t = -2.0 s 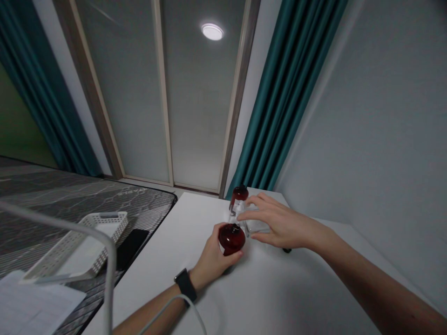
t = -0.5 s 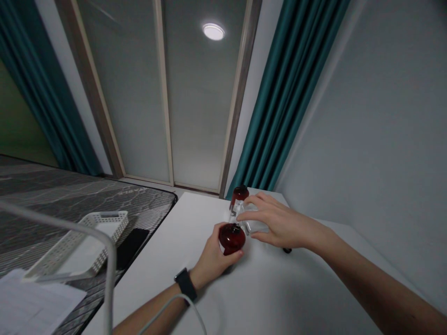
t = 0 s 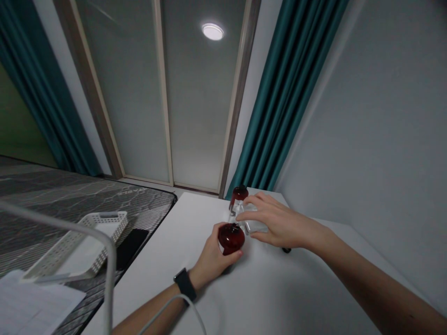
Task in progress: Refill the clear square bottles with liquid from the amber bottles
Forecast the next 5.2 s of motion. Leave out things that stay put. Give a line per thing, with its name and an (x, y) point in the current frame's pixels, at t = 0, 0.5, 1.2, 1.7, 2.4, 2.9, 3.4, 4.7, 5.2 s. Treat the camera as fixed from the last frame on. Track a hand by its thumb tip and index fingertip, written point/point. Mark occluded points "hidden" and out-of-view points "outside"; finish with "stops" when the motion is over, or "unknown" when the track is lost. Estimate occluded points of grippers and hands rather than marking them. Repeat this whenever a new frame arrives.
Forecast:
right hand: (251, 234)/(236, 223) (252, 234)/(237, 222) (253, 234)/(236, 224) (253, 232)/(236, 225) (253, 232)/(236, 225) (253, 231)/(236, 225) (253, 233)/(235, 225) (252, 236)/(238, 219) (256, 219)/(258, 205)

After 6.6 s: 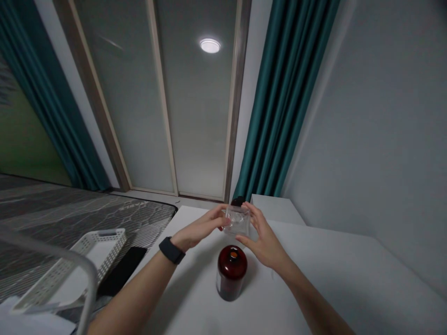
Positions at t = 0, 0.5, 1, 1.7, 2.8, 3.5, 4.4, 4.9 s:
left hand: (229, 221)/(237, 210) (228, 222)/(231, 203) (228, 234)/(233, 207) (228, 241)/(233, 211) (227, 241)/(235, 210) stops
right hand: (237, 237)/(246, 203) (243, 223)/(243, 206) (243, 235)/(242, 212) (246, 240)/(245, 218) (247, 242)/(246, 222) stops

